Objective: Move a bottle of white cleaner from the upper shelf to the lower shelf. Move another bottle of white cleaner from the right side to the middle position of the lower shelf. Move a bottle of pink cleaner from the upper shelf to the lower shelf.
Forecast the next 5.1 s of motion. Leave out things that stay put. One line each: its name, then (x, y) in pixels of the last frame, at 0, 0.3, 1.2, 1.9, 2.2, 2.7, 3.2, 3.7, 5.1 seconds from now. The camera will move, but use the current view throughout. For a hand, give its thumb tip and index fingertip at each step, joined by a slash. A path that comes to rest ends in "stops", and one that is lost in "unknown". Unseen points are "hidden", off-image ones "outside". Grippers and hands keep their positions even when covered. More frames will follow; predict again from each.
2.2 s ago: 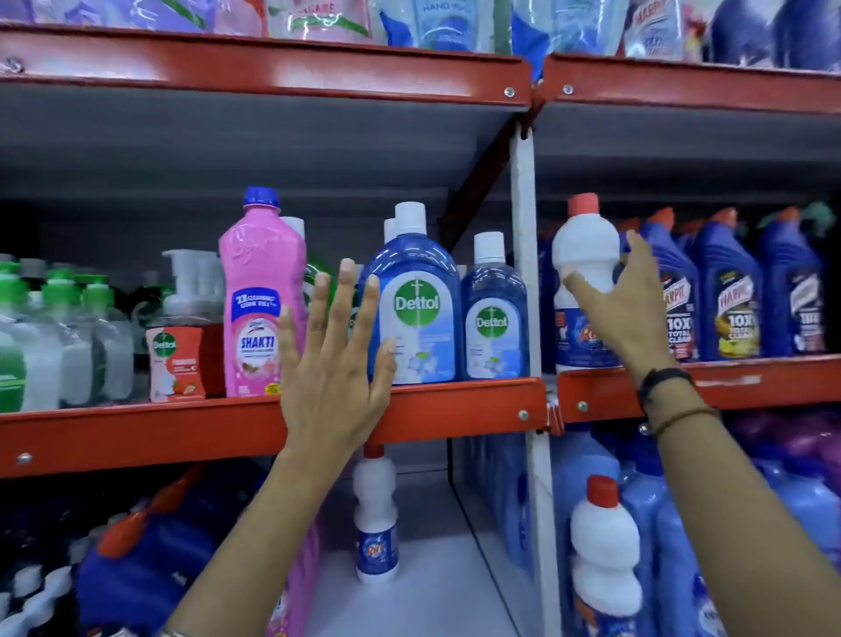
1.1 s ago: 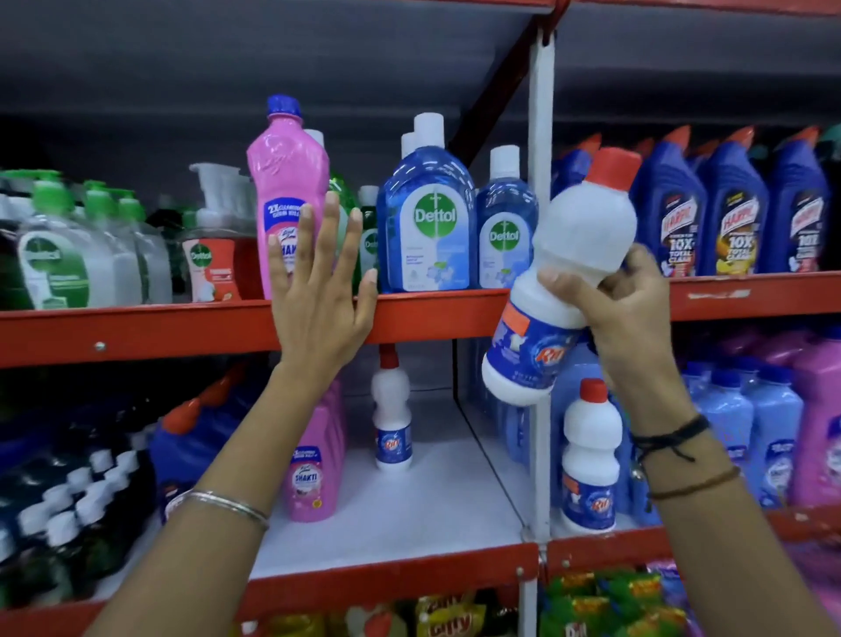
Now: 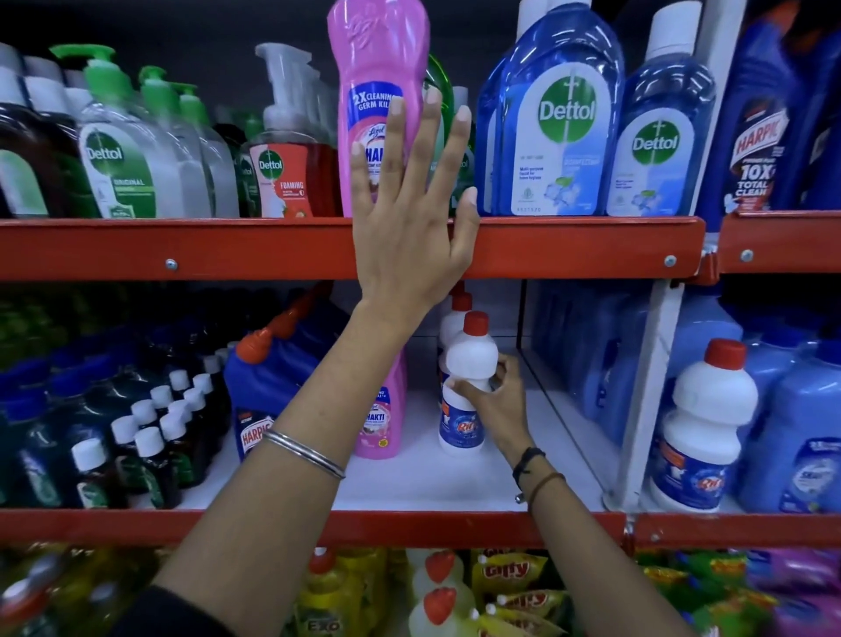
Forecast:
white cleaner bottle with red cap: (468, 384) (461, 380) (451, 373) stops
white cleaner bottle with red cap: (703, 426) (703, 426) (703, 426) (725, 420) (710, 382) (482, 410) (464, 415) stops
pink cleaner bottle with blue cap: (380, 89) (380, 89) (380, 89) (380, 89) (380, 89) (380, 89) (380, 89) (380, 89) outside
left hand: (465, 186)/(452, 111) (465, 186)/(452, 111) (467, 188)/(457, 113) (425, 216)/(402, 137) (423, 219)/(400, 141) (425, 216)/(402, 146) (424, 217)/(401, 148) (422, 219)/(405, 149) (296, 200)/(262, 117)
right hand: (450, 384)/(482, 360) (443, 382)/(472, 358) (724, 408)/(779, 394) (690, 413)/(747, 396) (670, 377)/(726, 353) (456, 405)/(504, 378) (439, 406)/(489, 388) (447, 403)/(498, 387) (403, 56)/(482, 3)

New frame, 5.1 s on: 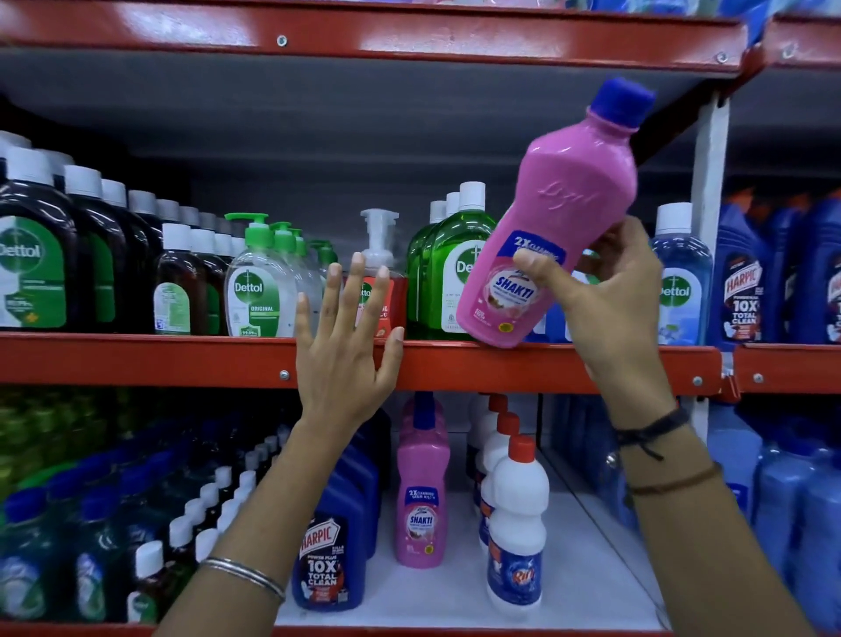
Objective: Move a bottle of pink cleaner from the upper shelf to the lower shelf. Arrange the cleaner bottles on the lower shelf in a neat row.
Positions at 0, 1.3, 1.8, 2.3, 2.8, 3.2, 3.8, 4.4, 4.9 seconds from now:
pink cleaner bottle with blue cap: (555, 217) (422, 522) (421, 514) (421, 514) (421, 514) (421, 514) (421, 514) (422, 517) (416, 520)
left hand: (395, 326)/(377, 266) (380, 342)/(373, 291) (395, 384)/(386, 335) (477, 525)/(474, 496) (470, 532)/(497, 512) (463, 525)/(492, 510) (376, 532)/(395, 501) (373, 534)/(397, 500) (307, 555)/(344, 530)
right hand: (517, 251)/(566, 220) (412, 544)/(432, 504) (467, 536)/(473, 522) (590, 538)/(553, 525) (588, 533)/(539, 525) (583, 538)/(538, 525) (480, 541)/(456, 516) (474, 539)/(452, 512) (430, 584)/(416, 545)

